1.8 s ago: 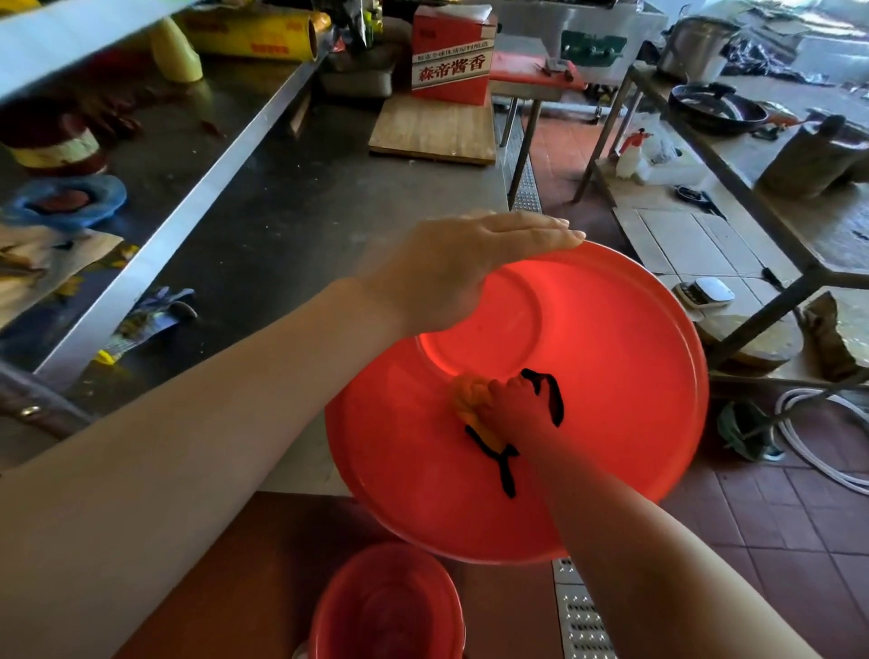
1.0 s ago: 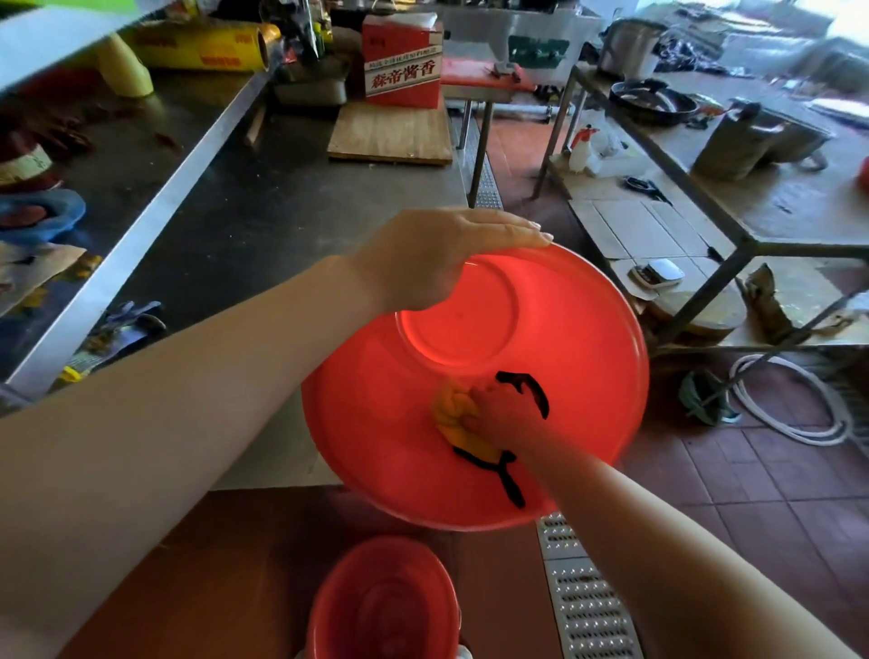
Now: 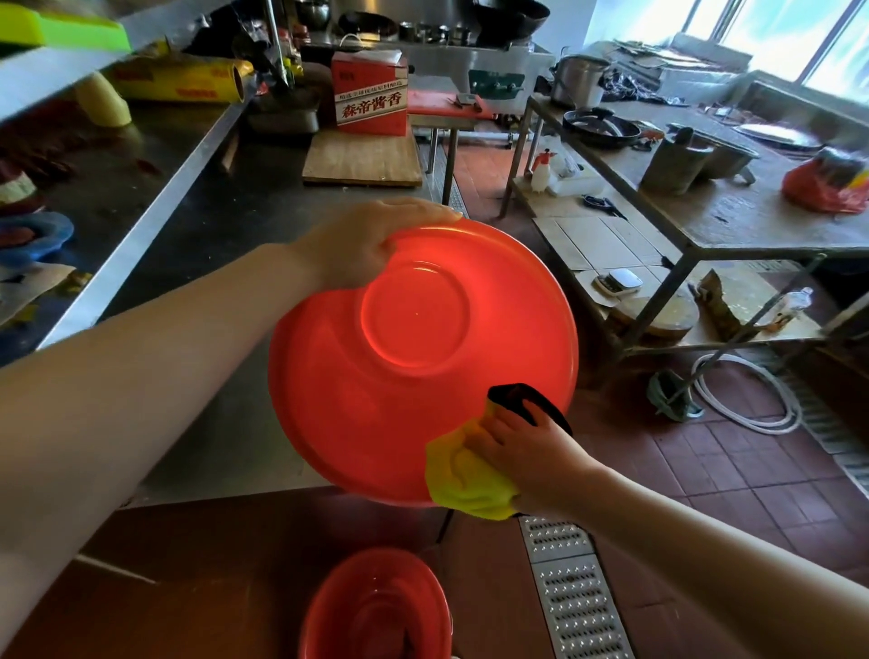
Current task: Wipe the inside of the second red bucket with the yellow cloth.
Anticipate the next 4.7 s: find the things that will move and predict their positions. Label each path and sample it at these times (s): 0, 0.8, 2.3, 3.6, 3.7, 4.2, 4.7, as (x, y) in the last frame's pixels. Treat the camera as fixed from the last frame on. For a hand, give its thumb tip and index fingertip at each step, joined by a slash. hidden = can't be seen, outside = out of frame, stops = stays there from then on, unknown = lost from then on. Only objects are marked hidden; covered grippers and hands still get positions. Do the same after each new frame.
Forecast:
large red plastic bucket: (424, 357) (359, 338) (394, 298) (413, 302) (412, 305) (412, 326) (409, 323)
yellow cloth with black trim: (475, 465) (418, 433) (394, 429) (391, 369) (391, 369) (412, 413) (429, 424)
left hand: (410, 250)/(452, 216) (341, 242)/(395, 198) (333, 199)/(354, 150) (373, 205)/(389, 171) (376, 211)/(391, 173) (381, 224)/(408, 185) (374, 223)/(403, 182)
right hand: (521, 498)/(477, 445) (454, 447)/(419, 418) (404, 464)/(395, 400) (384, 366)/(400, 356) (382, 368)/(400, 361) (404, 415)/(417, 405) (423, 429)/(434, 414)

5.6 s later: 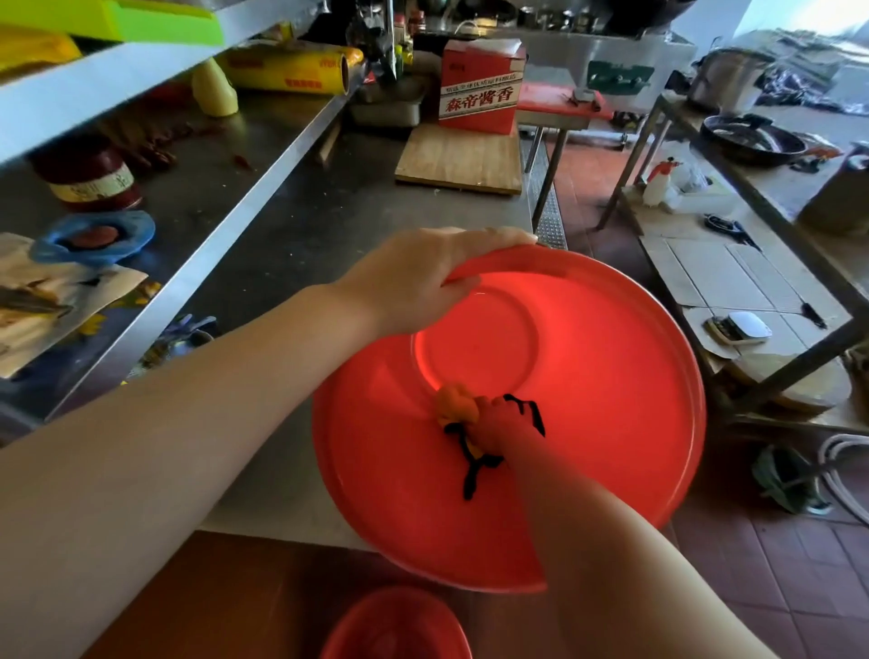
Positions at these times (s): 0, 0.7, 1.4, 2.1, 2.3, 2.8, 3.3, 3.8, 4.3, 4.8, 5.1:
large red plastic bucket: (509, 408) (503, 428) (510, 431) (523, 419) (527, 419) (510, 432) (496, 432) (497, 430) (493, 429) (498, 391) (506, 386)
yellow cloth with black trim: (470, 420) (493, 475) (530, 521) (516, 417) (512, 407) (525, 433) (548, 492) (574, 531) (570, 534) (515, 535) (487, 533)
left hand: (484, 277)/(527, 228) (489, 291)/(546, 245) (501, 293)/(552, 246) (521, 289)/(573, 245) (515, 294)/(572, 251) (512, 301)/(565, 260) (492, 299)/(539, 253) (494, 297)/(539, 250) (500, 295)/(541, 246) (429, 296)/(432, 209) (397, 290)/(405, 229)
right hand: (469, 422)/(481, 407) (485, 478)/(503, 464) (520, 537)/(539, 492) (524, 425)/(526, 411) (519, 414)/(524, 396) (529, 434)/(536, 418) (540, 519)/(565, 483) (631, 543)/(581, 486) (641, 529)/(608, 508) (572, 555)/(541, 520) (519, 566)/(502, 517)

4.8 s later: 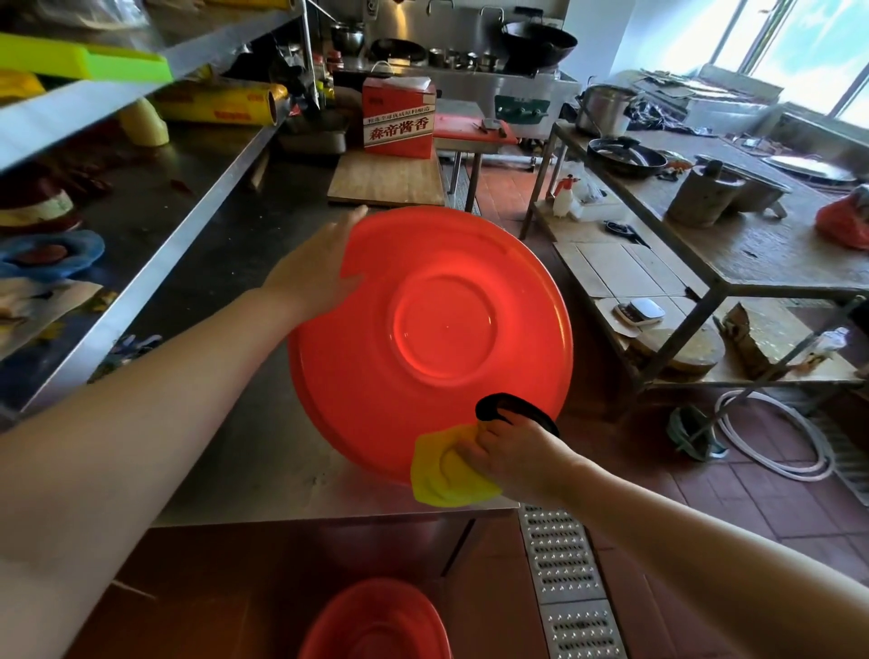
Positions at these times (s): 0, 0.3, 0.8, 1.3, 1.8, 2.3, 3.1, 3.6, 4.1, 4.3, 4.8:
large red plastic bucket: (430, 345) (436, 339) (398, 341) (414, 337) (424, 357) (425, 354) (418, 361) (418, 359) (425, 355) (430, 355) (417, 365)
yellow cloth with black trim: (458, 462) (436, 465) (359, 473) (403, 445) (400, 419) (392, 402) (420, 481) (417, 444) (411, 399) (410, 397) (425, 434)
left hand: (368, 275)/(364, 206) (341, 271)/(343, 222) (349, 227)/(375, 184) (361, 225)/(397, 178) (384, 236)/(425, 201) (372, 240)/(419, 206) (388, 236)/(434, 203) (385, 241)/(431, 206) (393, 236)/(439, 204) (397, 237)/(447, 209) (393, 248)/(435, 216)
right hand: (502, 466)/(478, 448) (464, 487)/(446, 449) (361, 510)/(366, 453) (394, 445)/(427, 436) (386, 418)/(411, 417) (390, 401)/(406, 391) (411, 485)/(431, 466) (411, 446)/(435, 427) (408, 403)/(426, 391) (409, 402)/(425, 390) (423, 440)/(436, 425)

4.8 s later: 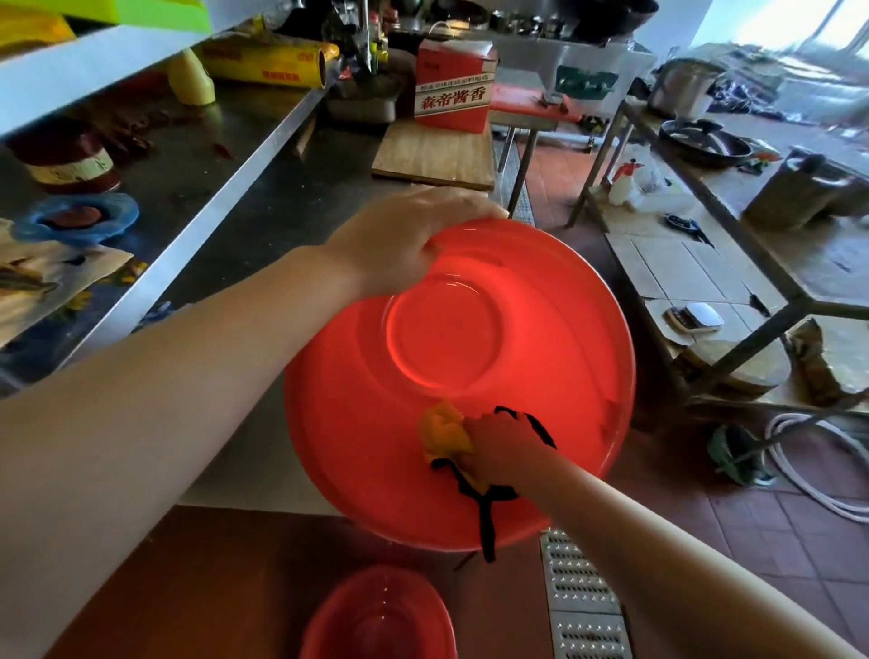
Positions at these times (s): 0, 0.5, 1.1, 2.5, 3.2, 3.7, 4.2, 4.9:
large red plastic bucket: (459, 380) (462, 381) (491, 375) (478, 380) (472, 374) (503, 349) (472, 362) (488, 382)
yellow cloth with black trim: (456, 444) (489, 514) (475, 425) (520, 468) (508, 489) (458, 481) (411, 469) (435, 410)
left hand: (444, 242)/(498, 208) (444, 244)/(501, 207) (489, 239)/(550, 205) (480, 239)/(542, 205) (501, 226)/(547, 195) (417, 252)/(429, 203) (427, 236)/(471, 180) (454, 251)/(503, 206)
right hand: (453, 452)/(468, 435) (486, 529)/(514, 509) (476, 428)/(489, 412) (516, 507)/(543, 469) (551, 497)/(538, 480) (468, 527)/(465, 471) (391, 469)/(422, 446) (434, 406)/(447, 390)

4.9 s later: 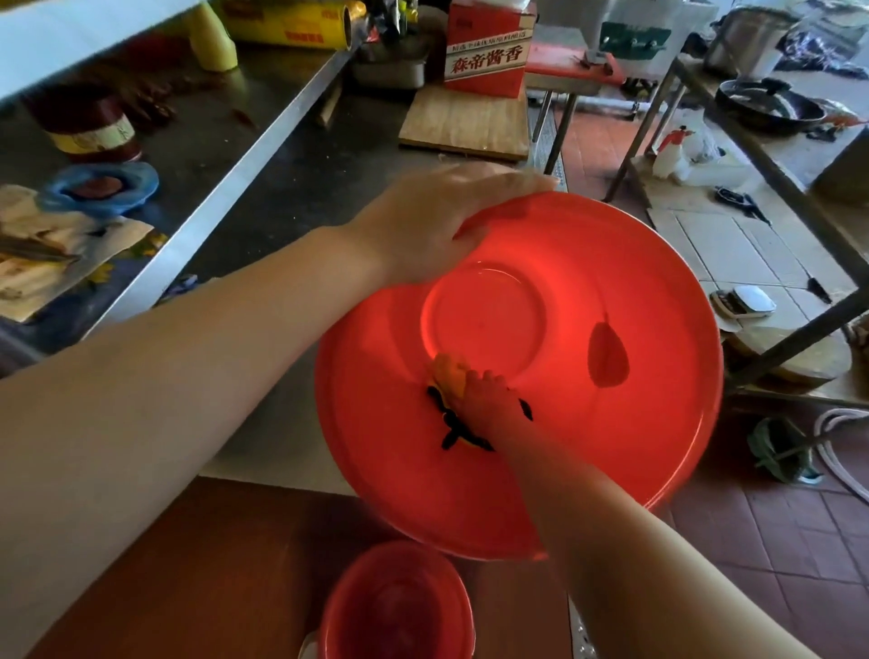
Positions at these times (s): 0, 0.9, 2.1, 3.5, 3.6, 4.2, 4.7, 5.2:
large red plastic bucket: (517, 371) (504, 390) (467, 367) (492, 365) (491, 367) (487, 366) stops
yellow cloth with black trim: (458, 394) (469, 458) (468, 515) (454, 438) (454, 443) (547, 414) (580, 402) (490, 401)
left hand: (484, 225)/(542, 173) (478, 238)/(538, 189) (416, 217)/(458, 153) (409, 404)/(425, 369) (408, 415)/(414, 404) (392, 361)/(372, 402) (359, 315)/(356, 353) (446, 425)/(447, 439)
right hand: (457, 390)/(471, 374) (458, 471)/(476, 464) (513, 554)/(488, 506) (446, 469)/(484, 405) (441, 471)/(486, 420) (545, 441)/(567, 402) (583, 413)/(590, 378) (491, 422)/(527, 415)

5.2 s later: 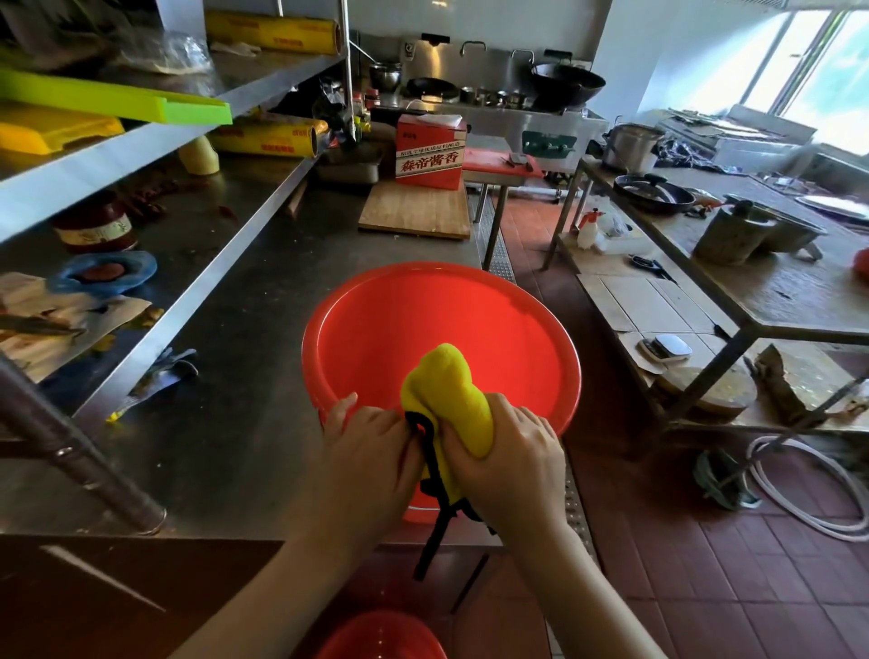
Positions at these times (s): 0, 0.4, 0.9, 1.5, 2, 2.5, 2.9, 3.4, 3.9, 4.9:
large red plastic bucket: (440, 383) (442, 383) (431, 390) (425, 387) (426, 386) (426, 391) (425, 390) (423, 387) (425, 383) (420, 390)
yellow cloth with black trim: (445, 412) (461, 416) (501, 411) (467, 409) (420, 416) (510, 402) (499, 406) (431, 408) (459, 414) (494, 409)
left hand: (413, 434)/(415, 450) (400, 412)/(392, 440) (341, 358)/(328, 396) (358, 383)/(356, 422) (387, 418)/(383, 446) (340, 373)/(332, 411) (333, 369)/(326, 406) (400, 435)/(407, 455) (374, 393)/(379, 435) (350, 379)/(344, 424)
right hand: (446, 425)/(473, 421) (458, 425)/(481, 409) (505, 418)/(511, 387) (468, 416)/(486, 405) (418, 431)/(447, 411) (513, 416)/(519, 384) (504, 412)/(510, 394) (430, 425)/(456, 412) (457, 429)/(481, 400) (494, 416)/(505, 399)

